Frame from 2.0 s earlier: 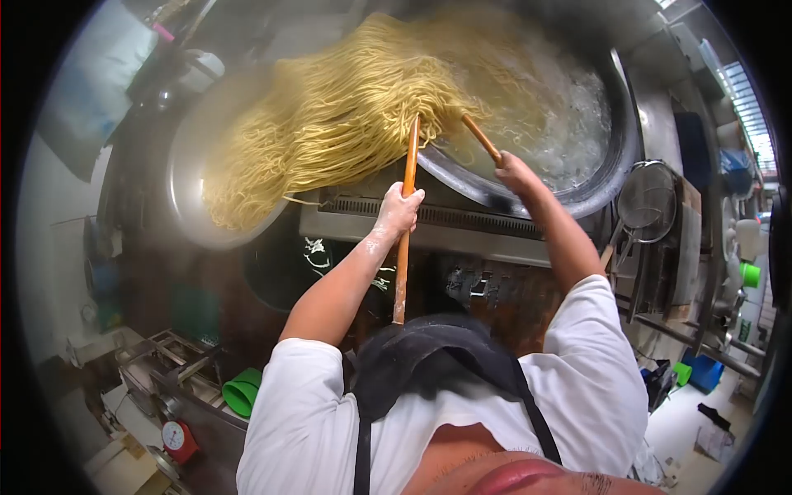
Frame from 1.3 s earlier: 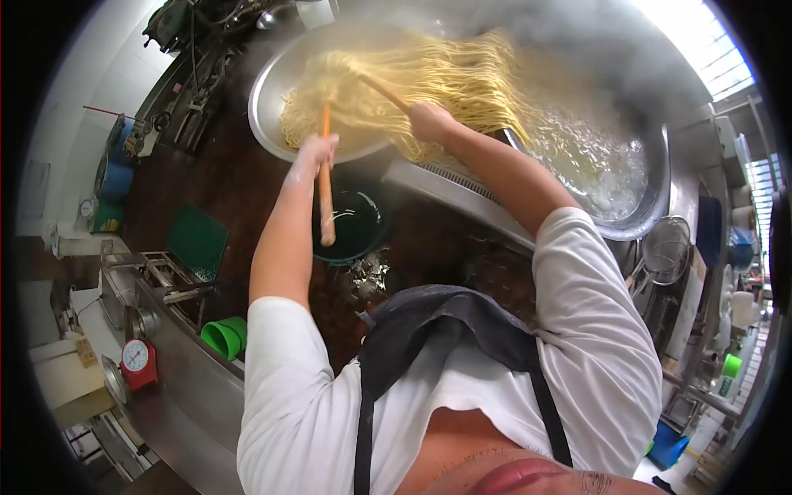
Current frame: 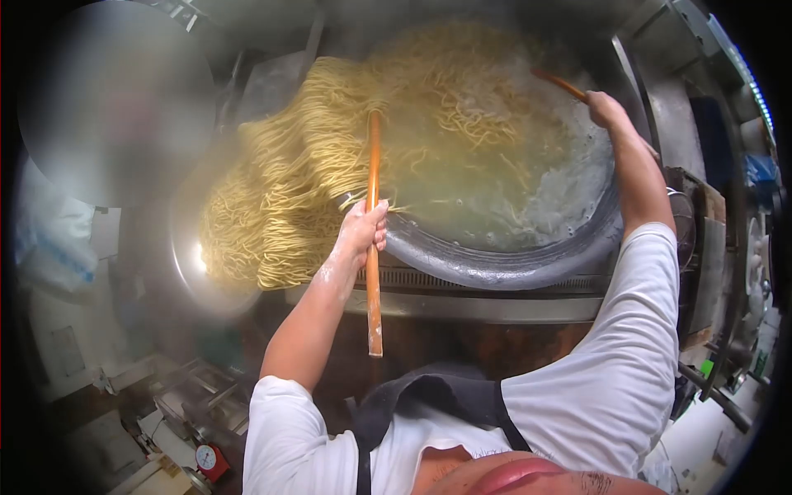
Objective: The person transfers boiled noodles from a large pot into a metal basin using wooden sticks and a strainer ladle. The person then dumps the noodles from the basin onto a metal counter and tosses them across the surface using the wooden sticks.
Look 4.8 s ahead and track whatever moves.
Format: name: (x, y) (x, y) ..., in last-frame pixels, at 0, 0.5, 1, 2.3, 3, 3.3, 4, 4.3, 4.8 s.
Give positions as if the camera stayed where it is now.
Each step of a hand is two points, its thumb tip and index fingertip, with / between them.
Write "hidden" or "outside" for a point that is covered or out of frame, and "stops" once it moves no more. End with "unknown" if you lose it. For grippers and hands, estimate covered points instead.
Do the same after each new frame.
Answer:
long wooden stick: (372, 231) (368, 214) (278, 312) (319, 369) (240, 346) (242, 357) (316, 323) (324, 257) (205, 334)
long wooden stick: (592, 101) (496, 157) (376, 267) (542, 240) (268, 303) (268, 299) (454, 131) (434, 190) (247, 305)
boiled yellow noodles: (328, 155) (318, 163) (262, 227) (254, 252) (220, 263) (230, 264) (239, 241) (243, 239) (223, 272)
left hand: (386, 202)/(382, 209) (386, 189)/(378, 189) (287, 298)/(277, 284) (319, 397)/(321, 387) (227, 323)/(230, 322) (243, 346)/(241, 347) (326, 331)/(324, 324) (334, 255)/(331, 251) (202, 324)/(206, 324)
right hand: (593, 104)/(587, 102) (504, 172)/(500, 167) (379, 286)/(384, 278) (577, 263)/(571, 259) (282, 324)/(286, 311) (286, 313)/(295, 304) (489, 147)/(488, 141) (515, 242)/(513, 233) (310, 341)/(316, 332)

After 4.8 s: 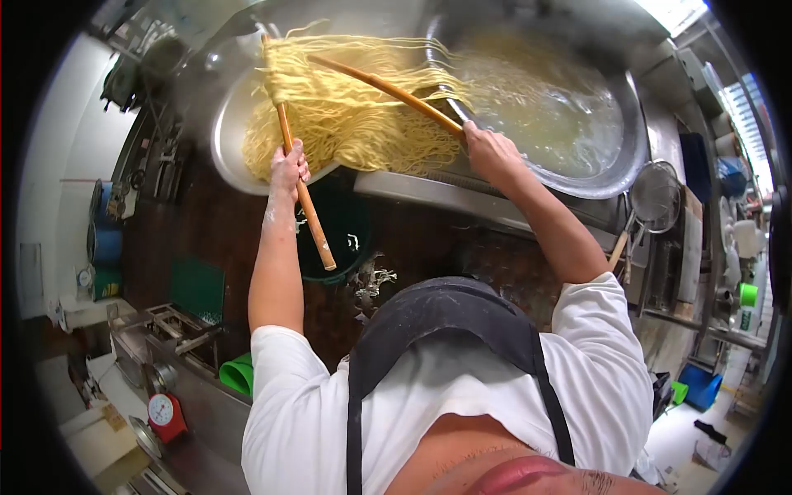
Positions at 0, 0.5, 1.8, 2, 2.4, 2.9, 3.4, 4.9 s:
long wooden stick: (292, 158) (210, 227) (260, 235) (266, 233) (296, 205) (300, 197) (275, 211) (188, 229)
long wooden stick: (415, 103) (487, 175) (437, 169) (453, 169) (418, 130) (381, 113) (375, 100) (335, 101)
boiled yellow noodles: (340, 109) (310, 134) (310, 119) (312, 111) (321, 108) (311, 107) (298, 118) (306, 112)
left hand: (301, 141)/(298, 148) (188, 309)/(183, 289) (272, 231)/(269, 233) (279, 226)/(275, 230) (308, 202)/(306, 200) (309, 185)/(310, 186) (273, 182)/(278, 184) (192, 254)/(196, 237)
right hand: (473, 141)/(476, 139) (534, 250)/(539, 236) (492, 241)/(493, 229) (498, 246)/(499, 238) (407, 126)/(409, 127) (371, 112)/(372, 109) (407, 110)/(400, 104) (377, 98)/(378, 94)

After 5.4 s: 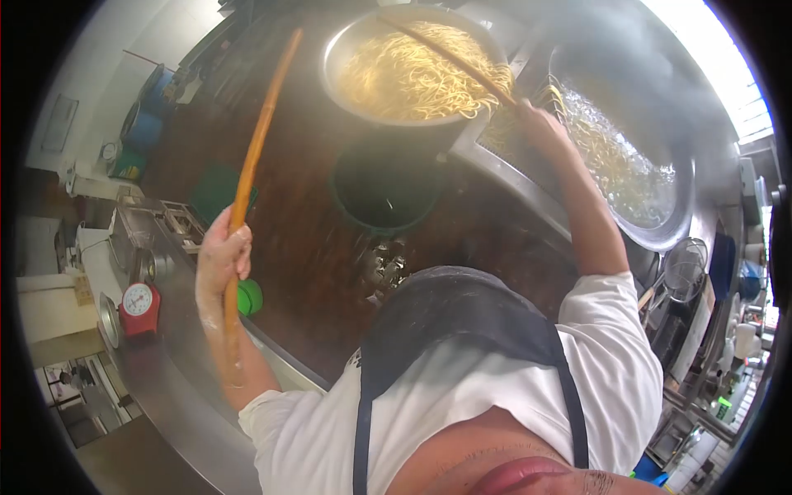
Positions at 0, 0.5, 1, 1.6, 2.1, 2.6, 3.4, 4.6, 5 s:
long wooden stick: (243, 198) (338, 156) (580, 272) (630, 271) (645, 286) stops
long wooden stick: (464, 68) (499, 179) (623, 341) (650, 283) stops
metal-handled strainer ladle: (658, 297) (658, 297) (658, 297) (658, 297) (688, 311) (707, 248) (637, 145) (573, 122) (647, 122)
left hand: (248, 228)/(248, 203) (350, 212)/(344, 188) (528, 279)/(533, 264) (616, 284)/(628, 262) (633, 307)/(641, 275) (634, 300)/(637, 274) (560, 265)/(545, 254) (529, 224)/(520, 206) (517, 229)/(504, 215)
right hand: (526, 119)/(524, 113) (530, 243)/(538, 233) (609, 357)/(608, 360) (641, 331)/(629, 328) (657, 338)/(654, 343) (694, 279)/(697, 279) (650, 183)/(648, 187) (574, 190)/(576, 185) (639, 184)/(642, 186)

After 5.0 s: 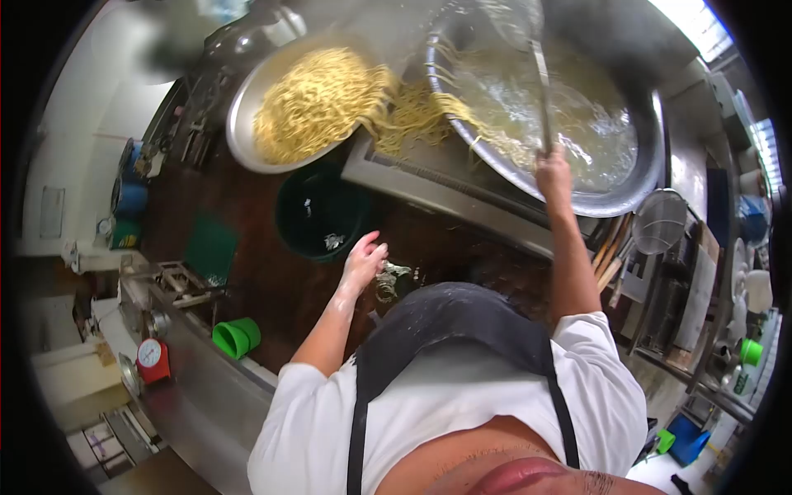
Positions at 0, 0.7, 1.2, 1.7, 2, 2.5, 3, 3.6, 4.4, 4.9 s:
metal-handled strainer ladle: (542, 68) (557, 94) (511, 102) (479, 58) (634, 102) (607, 175) (556, 184) (467, 136) (620, 130) (594, 116)
left hand: (385, 246)/(378, 233) (411, 266)/(398, 256) (437, 234)/(424, 220) (449, 235)/(434, 218) (439, 244)/(425, 228) (426, 245)/(416, 228) (397, 255)/(392, 238) (373, 257)/(368, 239) (407, 252)/(399, 238) (412, 263)/(400, 252)
right hand: (538, 149)/(546, 150) (568, 137)/(569, 139) (508, 157)/(507, 165) (525, 144)/(523, 144) (643, 157)/(643, 158) (621, 229)/(621, 229) (564, 239)/(562, 246) (464, 219)/(468, 219) (607, 184)/(616, 190) (599, 147)/(599, 149)

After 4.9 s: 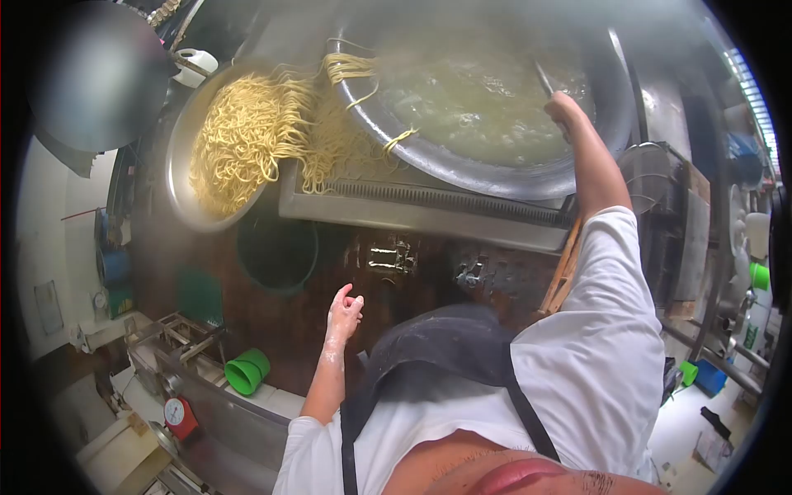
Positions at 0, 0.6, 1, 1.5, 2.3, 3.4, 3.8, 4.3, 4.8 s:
metal-handled strainer ladle: (541, 74) (442, 117) (341, 155) (186, 153) (259, 223) (586, 70) (543, 72) (439, 138) (223, 155)
left hand: (361, 298)/(350, 286) (355, 294)/(346, 276) (335, 306)/(327, 287) (321, 316)/(314, 298) (319, 319)/(312, 303) (373, 270)/(362, 253) (364, 293)/(353, 280) (350, 294)/(343, 277) (317, 313)/(310, 296)
right hand: (552, 113)/(552, 114) (458, 180)/(466, 181) (360, 233)/(364, 231) (275, 203)/(276, 185) (331, 282)/(342, 268) (595, 141)/(602, 133) (564, 108)/(563, 103) (455, 206)/(460, 204) (315, 218)/(311, 196)

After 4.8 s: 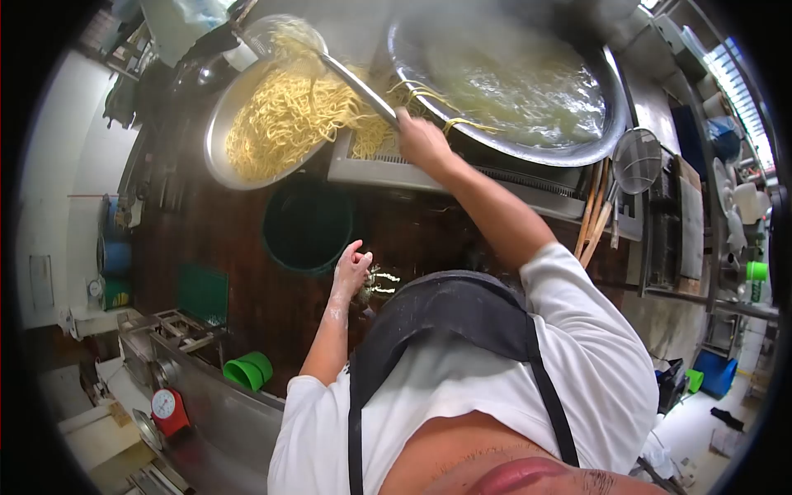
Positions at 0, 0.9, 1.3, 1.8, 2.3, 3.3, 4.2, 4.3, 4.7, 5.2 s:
metal-handled strainer ladle: (337, 68) (561, 55) (601, 104) (545, 133) (441, 91) (461, 52) (505, 67) (491, 70) (438, 59) (460, 27)
left hand: (371, 255)/(361, 243) (385, 235)/(375, 226) (399, 100)/(393, 94) (471, 143)/(455, 137) (326, 64)/(326, 70) (321, 230)/(313, 231) (379, 224)/(360, 222) (382, 216)/(362, 213) (388, 196)/(366, 189) (374, 220)/(349, 217)
right hand: (406, 132)/(403, 118) (568, 105)/(567, 107) (623, 139)/(623, 145) (569, 189)/(567, 194) (462, 167)/(465, 162) (488, 123)/(491, 123) (525, 110)/(525, 111) (505, 121)/(507, 122) (453, 122)/(457, 121) (510, 93)/(506, 98)

